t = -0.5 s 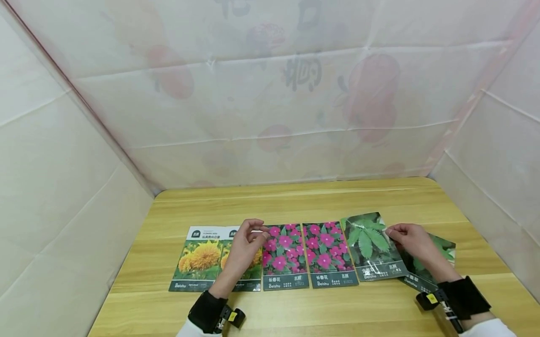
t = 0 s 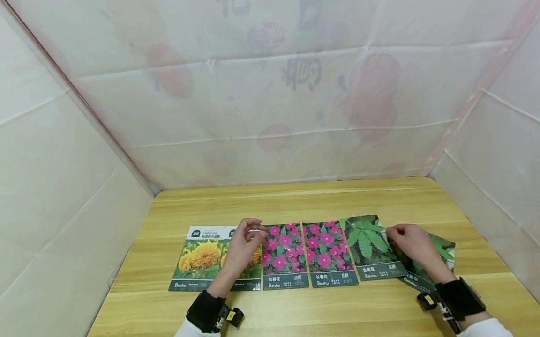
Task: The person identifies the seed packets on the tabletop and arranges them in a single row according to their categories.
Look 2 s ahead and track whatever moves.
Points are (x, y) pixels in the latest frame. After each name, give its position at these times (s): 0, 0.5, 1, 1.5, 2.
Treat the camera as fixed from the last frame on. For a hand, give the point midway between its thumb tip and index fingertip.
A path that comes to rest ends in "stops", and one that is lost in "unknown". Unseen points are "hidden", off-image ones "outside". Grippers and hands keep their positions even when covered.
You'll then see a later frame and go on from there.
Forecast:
green mimosa seed packet: (429, 264) (429, 264) (428, 264) (429, 265) (438, 259)
right hand: (390, 238) (407, 225) (432, 240) (433, 254) (449, 237)

